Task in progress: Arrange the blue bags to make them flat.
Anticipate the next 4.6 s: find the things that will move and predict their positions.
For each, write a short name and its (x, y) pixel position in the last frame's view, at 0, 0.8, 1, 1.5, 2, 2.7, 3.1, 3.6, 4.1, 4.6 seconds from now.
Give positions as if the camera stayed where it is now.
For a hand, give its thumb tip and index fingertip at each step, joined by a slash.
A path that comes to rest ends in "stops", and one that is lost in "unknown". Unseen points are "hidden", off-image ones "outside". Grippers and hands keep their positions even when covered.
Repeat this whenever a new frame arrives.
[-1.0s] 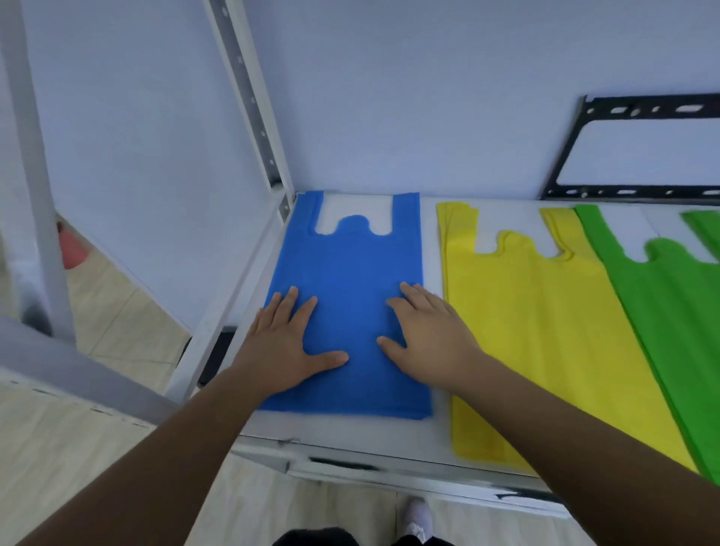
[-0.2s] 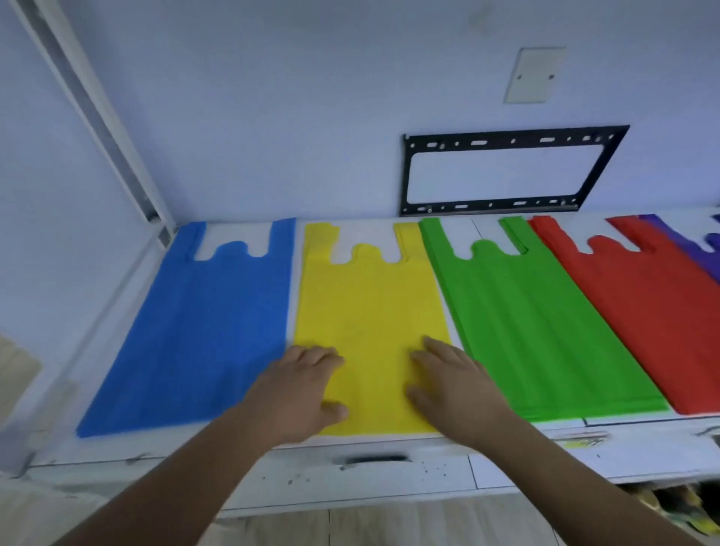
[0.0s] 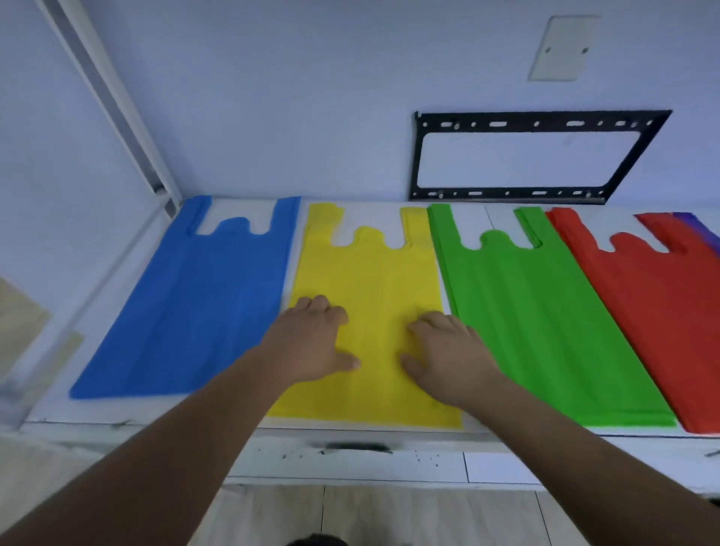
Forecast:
red bag stack: (669, 321) (669, 321) (669, 321) (669, 321) (669, 321) (669, 321) (632, 335) (657, 329) (698, 315) (698, 315)
purple bag stack: (703, 231) (703, 231) (703, 231) (703, 231) (703, 231) (703, 231) (703, 231) (703, 231) outside outside
left hand: (361, 366)/(347, 314) (339, 226)/(305, 211) (329, 220)/(305, 202) (440, 261)/(424, 239) (527, 328)/(502, 271) (604, 322)/(580, 281) outside/(691, 312) outside/(701, 297) outside outside
right hand: (402, 356)/(413, 328) (398, 248)/(407, 234) (397, 249)/(405, 233) (465, 264)/(468, 242) (545, 293)/(545, 264) (636, 304)/(637, 280) (719, 326)/(707, 288) outside outside outside

